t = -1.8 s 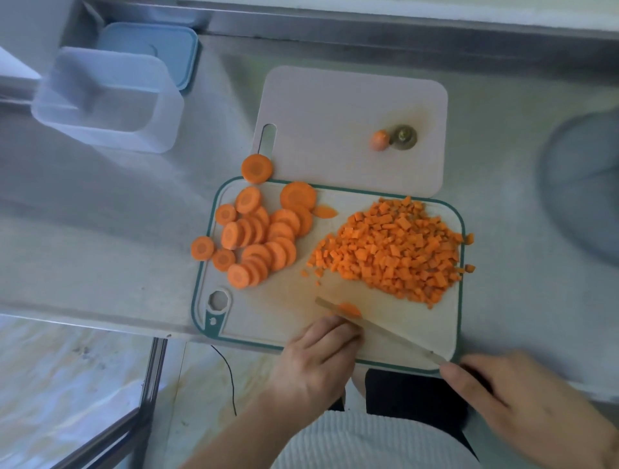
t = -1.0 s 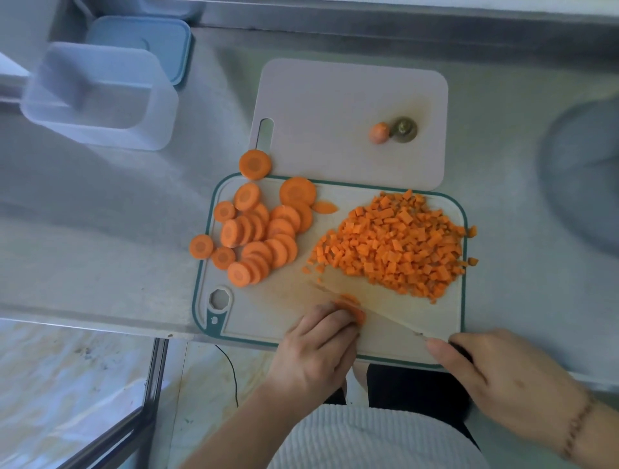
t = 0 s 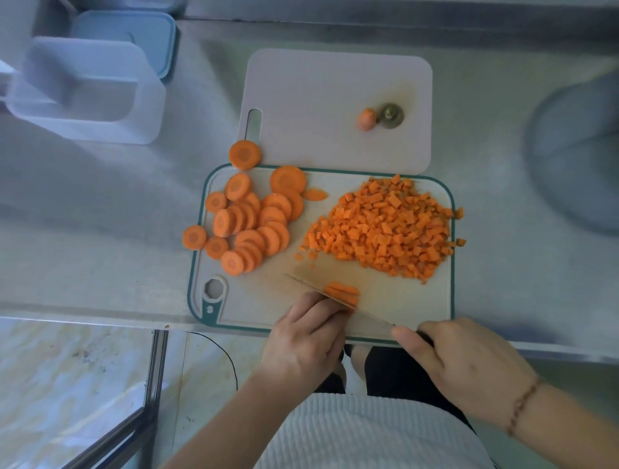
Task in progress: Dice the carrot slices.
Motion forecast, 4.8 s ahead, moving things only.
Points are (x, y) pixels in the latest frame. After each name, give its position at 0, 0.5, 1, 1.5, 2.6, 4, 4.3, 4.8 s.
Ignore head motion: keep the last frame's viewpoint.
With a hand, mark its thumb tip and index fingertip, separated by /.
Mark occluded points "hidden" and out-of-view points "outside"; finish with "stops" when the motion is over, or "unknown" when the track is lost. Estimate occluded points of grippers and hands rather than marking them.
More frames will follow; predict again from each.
kitchen knife: (363, 311) (356, 313) (353, 318) (341, 318) (403, 307) (344, 297) (352, 291) (371, 298)
carrot slice: (339, 298) (340, 298) (341, 300) (340, 301) (350, 299) (343, 294) (349, 291) (354, 292)
left hand: (339, 313)/(344, 308) (336, 313)/(339, 311) (335, 317)/(335, 316) (323, 321)/(329, 317) (352, 308)/(348, 291) (352, 306)/(350, 300) (353, 299)/(349, 293) (347, 300)/(349, 293)
right hand: (407, 335)/(436, 364) (394, 331)/(429, 366) (391, 341)/(431, 377) (379, 343)/(415, 377) (450, 337)/(473, 377) (382, 331)/(409, 351) (398, 310)/(427, 336) (422, 333)/(451, 352)

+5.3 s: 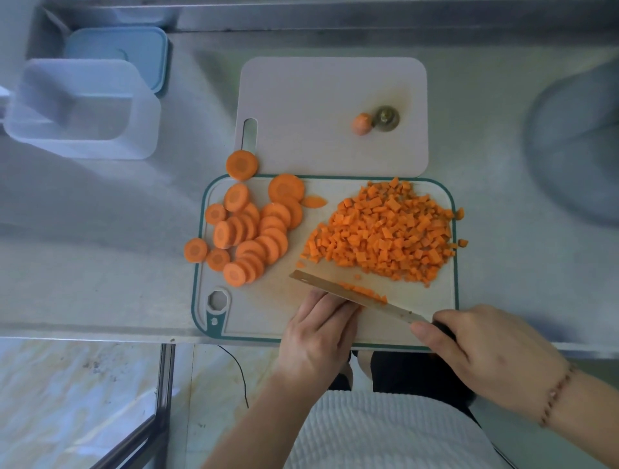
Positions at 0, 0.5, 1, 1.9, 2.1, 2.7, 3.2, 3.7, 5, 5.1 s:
kitchen knife: (370, 303) (343, 287) (372, 303) (378, 306) (375, 312) (364, 315) (342, 298) (351, 322) (389, 255) (390, 256)
left hand: (348, 304)/(352, 295) (349, 305)/(352, 297) (342, 306)/(352, 302) (342, 313)/(347, 312) (340, 310)/(348, 308) (337, 309)/(344, 314) (337, 313)/(344, 316) (318, 330)/(328, 339) (290, 174)/(291, 162) (290, 173)/(292, 159)
right hand: (422, 328)/(456, 351) (382, 299)/(422, 329) (418, 330)/(459, 356) (421, 332)/(460, 355) (417, 333)/(452, 357) (407, 338)/(450, 364) (378, 315)/(419, 348) (398, 343)/(437, 366) (442, 283)/(459, 323) (440, 282)/(461, 324)

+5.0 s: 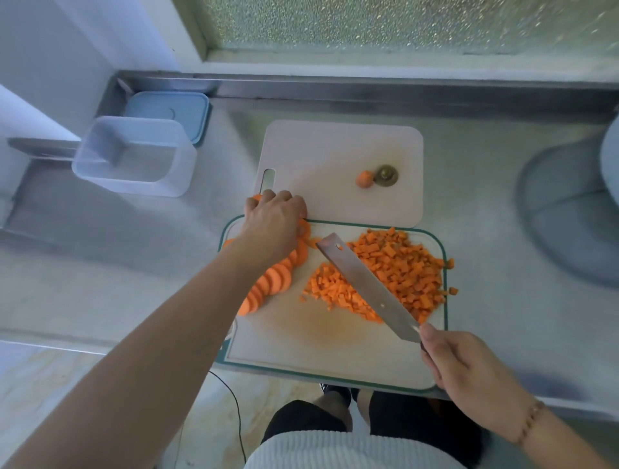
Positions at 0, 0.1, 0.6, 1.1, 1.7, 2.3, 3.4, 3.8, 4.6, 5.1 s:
kitchen knife: (379, 297) (380, 297) (381, 323) (364, 353) (353, 347) (350, 364) (344, 357) (349, 351) (365, 346) (351, 375)
large carrot slice: (302, 226) (300, 224) (319, 312) (334, 340) stops
left hand: (299, 218)/(301, 207) (300, 216)/(302, 205) (316, 307)/(317, 294) (336, 349)/(334, 342) (336, 355)/(335, 348) (322, 362)/(328, 356) (323, 363)/(326, 357) (326, 356)/(330, 350) (325, 358)/(320, 343) (322, 367)/(323, 366)
right hand: (421, 325)/(442, 367) (420, 325)/(443, 367) (426, 357)/(438, 389) (399, 380)/(443, 414) (386, 365)/(425, 397) (387, 386)/(423, 421) (379, 382)/(423, 417) (386, 372)/(422, 405) (405, 375)/(448, 411) (387, 397)/(408, 438)

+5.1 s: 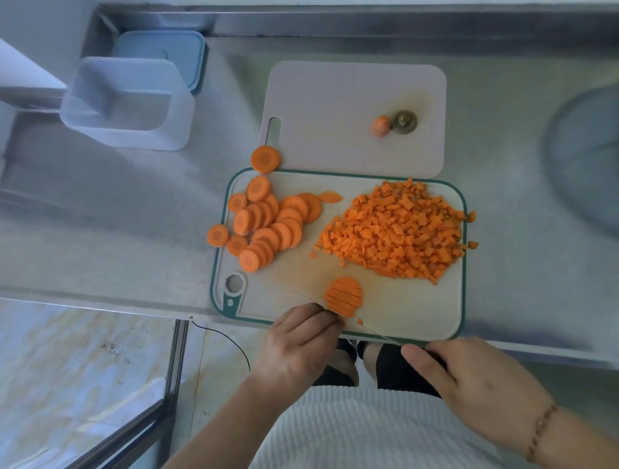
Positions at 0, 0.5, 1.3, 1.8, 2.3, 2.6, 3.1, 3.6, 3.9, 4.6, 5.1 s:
kitchen knife: (368, 327) (361, 324) (434, 298) (407, 304) (381, 302) (389, 313) (389, 312) (386, 287) (381, 311) (368, 300) (375, 290)
left hand: (335, 321)/(336, 321) (338, 319)/(339, 317) (338, 312)/(344, 275) (344, 309)/(336, 285) (347, 306)/(336, 290) (346, 297)/(345, 293) stops
right hand: (407, 347)/(426, 386) (407, 348)/(428, 380) (488, 330)/(524, 368) (461, 332)/(480, 367) (422, 326)/(452, 369) (437, 340)/(440, 369) (439, 337)/(446, 367) (431, 313)/(456, 349) (426, 336)/(449, 372) (403, 324)/(429, 360) (414, 309)/(453, 342)

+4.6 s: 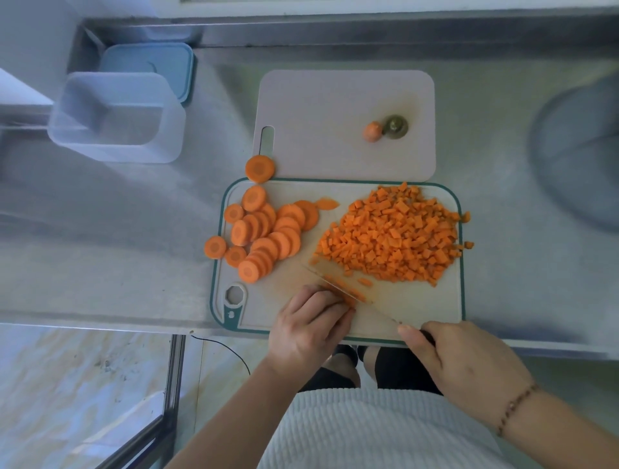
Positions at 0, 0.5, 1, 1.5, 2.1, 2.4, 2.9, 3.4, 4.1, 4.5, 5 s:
kitchen knife: (370, 306) (377, 295) (393, 307) (381, 312) (379, 314) (369, 302) (377, 315) (368, 299) (358, 313) (331, 315) (350, 328)
left hand: (345, 302)/(340, 302) (348, 300)/(344, 302) (330, 329)/(328, 316) (347, 310)/(348, 311) (344, 306)/(348, 301) (346, 303)/(346, 303) (342, 305)/(342, 303) (341, 309)/(342, 306) (333, 312)/(332, 313) (334, 311)/(334, 313) (294, 315)/(297, 310)
right hand: (407, 328)/(434, 363) (417, 313)/(457, 344) (434, 330)/(468, 365) (422, 332)/(461, 368) (426, 339)/(450, 362) (412, 323)/(441, 354) (421, 337)/(454, 370) (410, 322)/(445, 356) (398, 333)/(439, 365) (363, 331)/(398, 357) (392, 344)/(433, 374)

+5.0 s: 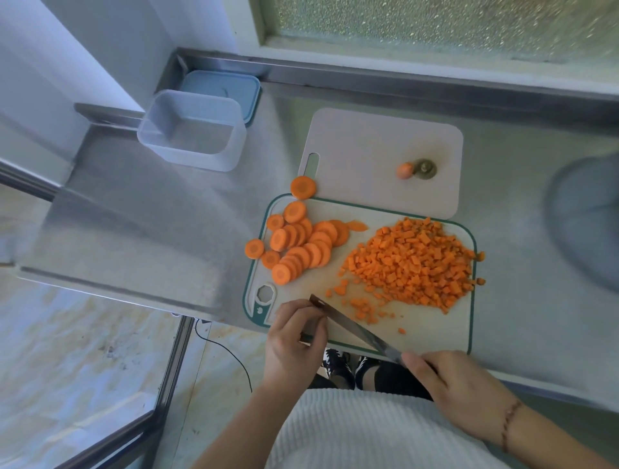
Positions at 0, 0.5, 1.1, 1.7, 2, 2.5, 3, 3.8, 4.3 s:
kitchen knife: (368, 337) (414, 309) (432, 292) (391, 323) (390, 324) (376, 312) (375, 323) (362, 329) (380, 319)
carrot slice: (327, 229) (333, 228) (346, 229) (352, 318) stops
left hand: (318, 318)/(320, 314) (338, 229)/(333, 212) (363, 217)/(356, 214) (354, 321)/(352, 314) (361, 321)/(359, 314) (360, 320)/(358, 314) (354, 323)/(357, 318) (349, 327)/(350, 324) (352, 322)/(354, 316)
right hand: (405, 353)/(438, 389) (450, 326)/(478, 366) (473, 319)/(484, 362) (425, 339)/(455, 379) (431, 347)/(453, 383) (409, 333)/(437, 370) (406, 341)/(434, 381) (390, 348)/(418, 387) (416, 344)/(444, 383)

